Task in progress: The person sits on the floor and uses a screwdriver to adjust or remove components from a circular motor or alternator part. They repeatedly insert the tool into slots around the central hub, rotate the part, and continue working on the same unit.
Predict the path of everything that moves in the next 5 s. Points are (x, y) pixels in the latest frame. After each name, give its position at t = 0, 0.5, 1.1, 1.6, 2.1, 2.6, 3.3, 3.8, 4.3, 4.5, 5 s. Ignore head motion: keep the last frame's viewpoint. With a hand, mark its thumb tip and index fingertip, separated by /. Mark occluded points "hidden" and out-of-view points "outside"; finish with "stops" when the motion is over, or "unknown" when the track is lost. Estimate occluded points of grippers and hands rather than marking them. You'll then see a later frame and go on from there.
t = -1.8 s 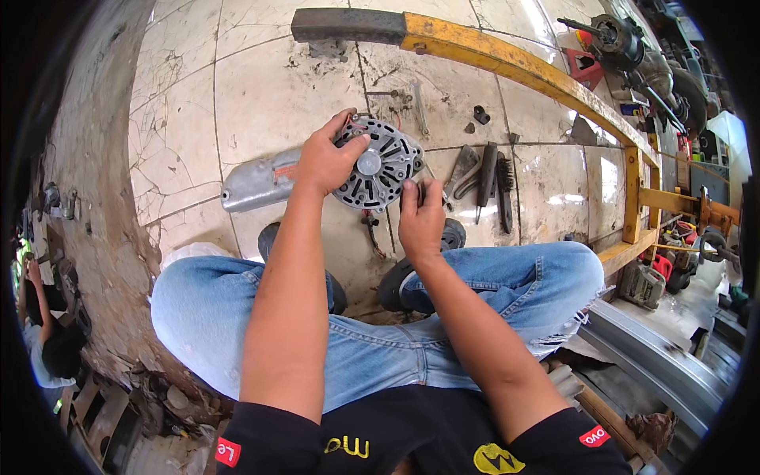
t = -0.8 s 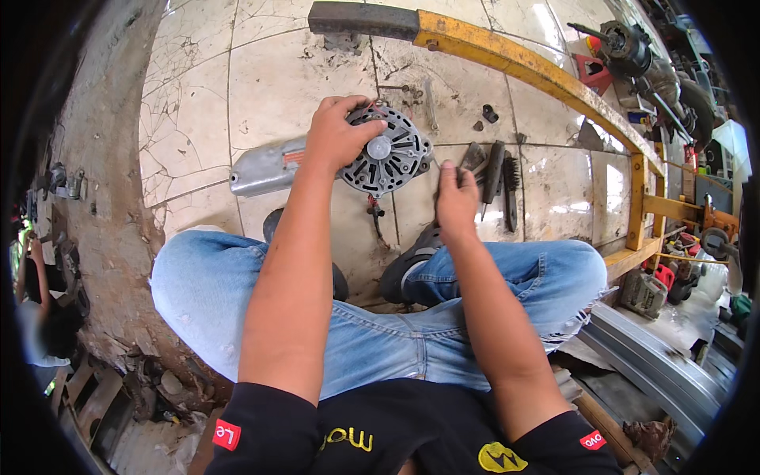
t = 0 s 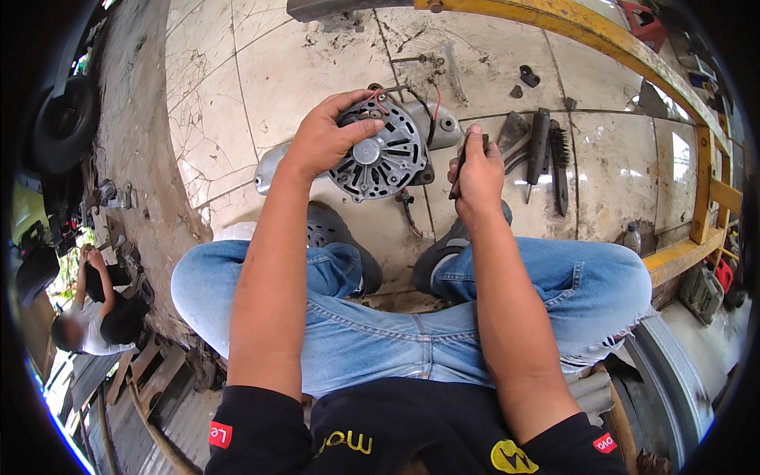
round silver alternator: (373, 151) (371, 154) (361, 151) (357, 150) (353, 150) (360, 145) (395, 146) (392, 143) stops
reddish-brown sanding stone: (462, 164) (460, 161) (454, 152) (443, 147) (430, 149) (414, 150) (411, 142) (412, 129) (409, 144) (404, 134) (403, 132)
left hand: (379, 126)/(371, 98) (375, 127)/(363, 101) (341, 127)/(334, 119) (326, 137)/(311, 135) (321, 146)/(307, 153) (340, 139)/(326, 132) (366, 120)/(341, 116) (396, 190)/(342, 121) (405, 198)/(339, 118) (402, 196)/(345, 109) (402, 192)/(345, 110)
right hand: (475, 124)/(467, 144) (470, 128)/(463, 140) (464, 124)/(459, 132) (453, 120)/(445, 126) (437, 128)/(430, 130) (420, 122)/(432, 112) (411, 157)/(406, 129) (416, 149)/(404, 123) (413, 164)/(402, 126) (408, 155)/(397, 117) (408, 159)/(405, 116)

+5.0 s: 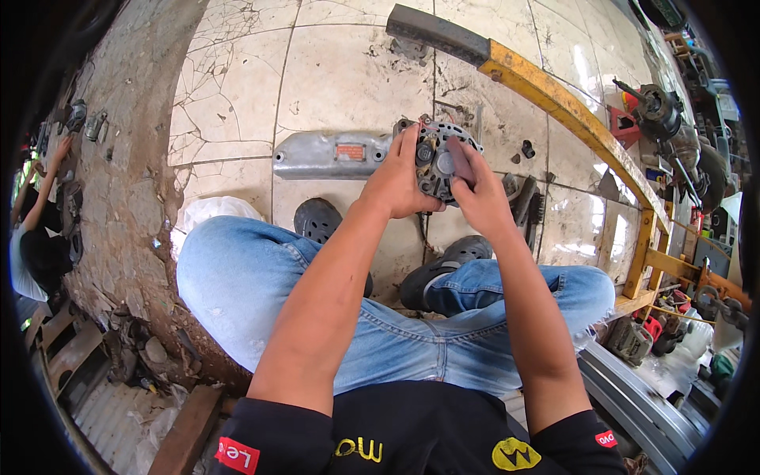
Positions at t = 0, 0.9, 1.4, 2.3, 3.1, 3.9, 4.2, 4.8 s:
reddish-brown sanding stone: (460, 160) (471, 159) (468, 162) (463, 175) (455, 179) (451, 180) (456, 176) (460, 174)
right hand: (460, 182)/(462, 149) (473, 178)/(468, 147) (468, 174)/(465, 152) (461, 186)/(467, 162) (455, 191)/(460, 168) (447, 186)/(452, 166) (448, 186)/(456, 162) (453, 185)/(460, 161)

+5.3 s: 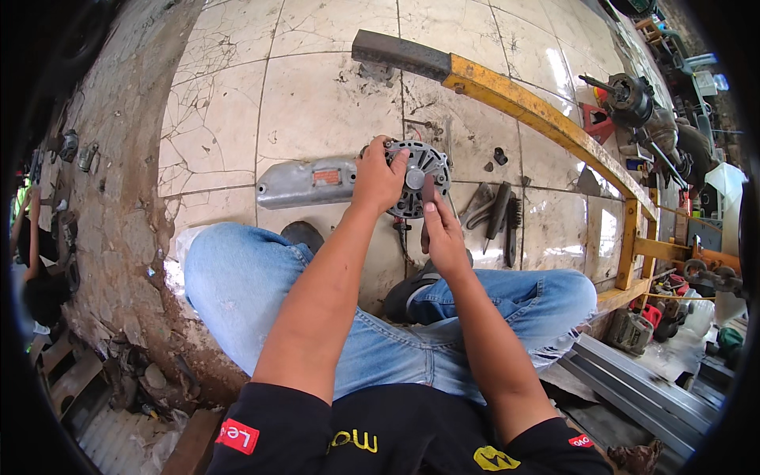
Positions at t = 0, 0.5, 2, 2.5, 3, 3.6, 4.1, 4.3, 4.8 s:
round silver alternator: (414, 178) (416, 178) (414, 179) (408, 178) (406, 176) (398, 173) (396, 174) (392, 173) (389, 176)
reddish-brown sanding stone: (427, 207) (420, 181) (432, 192) (465, 177) (459, 176) (460, 180) (462, 188) (486, 177) (460, 156)
left hand: (403, 151)/(382, 140) (406, 151)/(386, 139) (403, 151)/(383, 140) (397, 148)/(380, 139) (395, 147)/(375, 140) (387, 147)/(368, 141) (384, 150)/(364, 144) (380, 147)/(363, 141) (367, 142)/(368, 139)
right hand: (427, 198)/(427, 179) (428, 187)/(426, 168) (440, 182)/(421, 186) (446, 195)/(449, 166) (430, 186)/(429, 174) (420, 190)/(424, 168) (417, 196)/(416, 176) (436, 186)/(432, 166) (433, 188)/(417, 160)

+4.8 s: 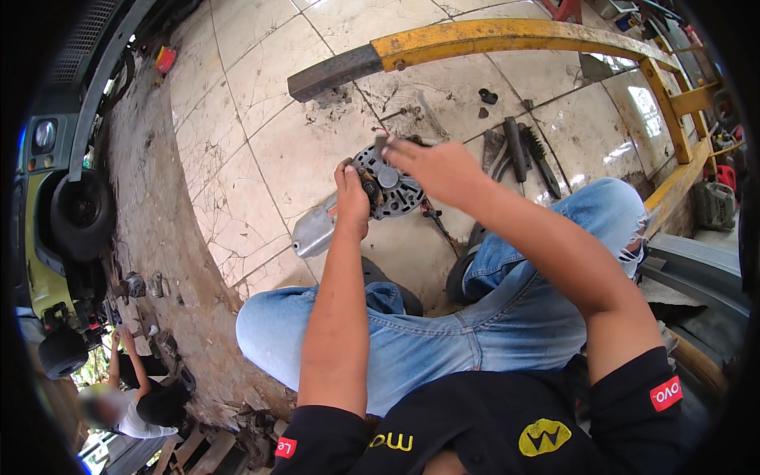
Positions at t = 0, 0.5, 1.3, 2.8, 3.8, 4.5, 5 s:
round silver alternator: (387, 179) (390, 178) (391, 172) (389, 182) (400, 177) (403, 167) (401, 165)
reddish-brown sanding stone: (382, 147) (422, 151) (444, 156) (450, 195) (447, 204) stops
wide metal scraper: (492, 146) (492, 146) (492, 146) (492, 146) (481, 117) (440, 124) (430, 170)
left hand: (348, 164)/(352, 158) (349, 167)/(351, 167) (346, 158)/(352, 164) (345, 154)/(356, 162) (351, 153)/(358, 162) (354, 148)/(361, 155) (355, 144)/(360, 152)
right hand: (419, 172)/(390, 157) (427, 158)/(419, 147) (446, 163)/(444, 150) (455, 205)/(456, 201) (485, 139)/(502, 127) (464, 140)/(468, 131) (452, 180)/(457, 169)

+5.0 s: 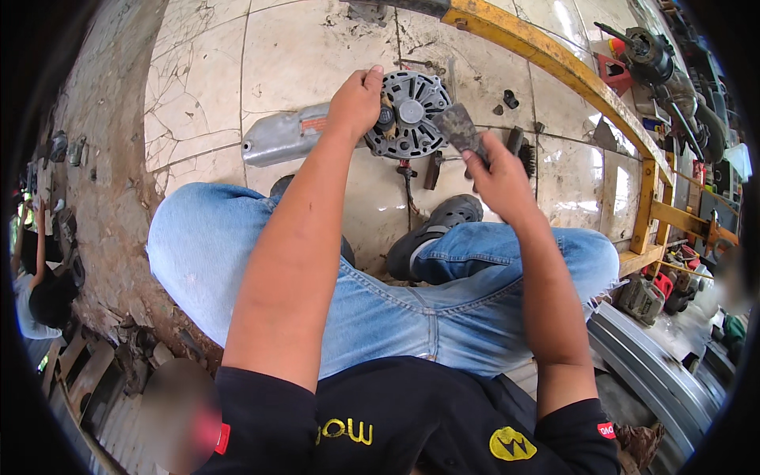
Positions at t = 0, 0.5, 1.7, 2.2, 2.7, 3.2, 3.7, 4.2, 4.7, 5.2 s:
wide metal scraper: (463, 133) (440, 136) (422, 126) (419, 126) (416, 129) (421, 127) stops
left hand: (378, 66)/(371, 78) (409, 82)/(382, 68) (405, 74)/(382, 67) (406, 76)/(387, 69) stops
right hand: (466, 154)/(472, 146) (459, 155)/(456, 135) (445, 141)/(443, 131) (445, 140)/(440, 128) (442, 147)/(439, 136) stops

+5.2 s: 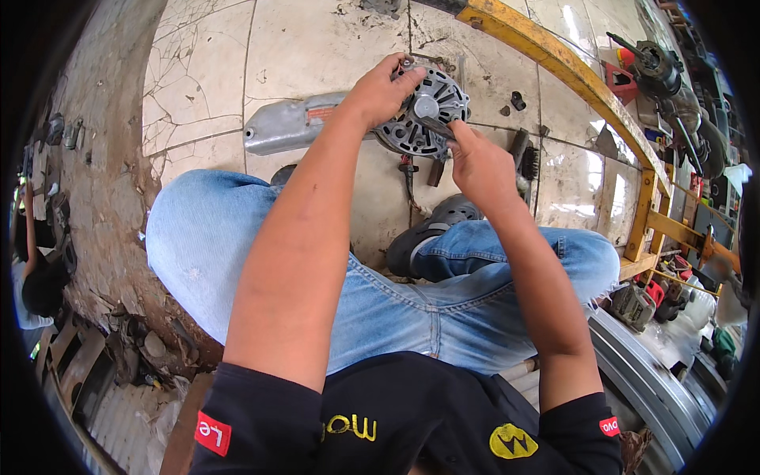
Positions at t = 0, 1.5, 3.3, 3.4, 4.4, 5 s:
right hand: (456, 144)/(454, 135) (461, 144)/(456, 134) (460, 153)/(453, 139) (461, 153)/(453, 139) (455, 158)/(439, 129) (449, 161)/(438, 134)

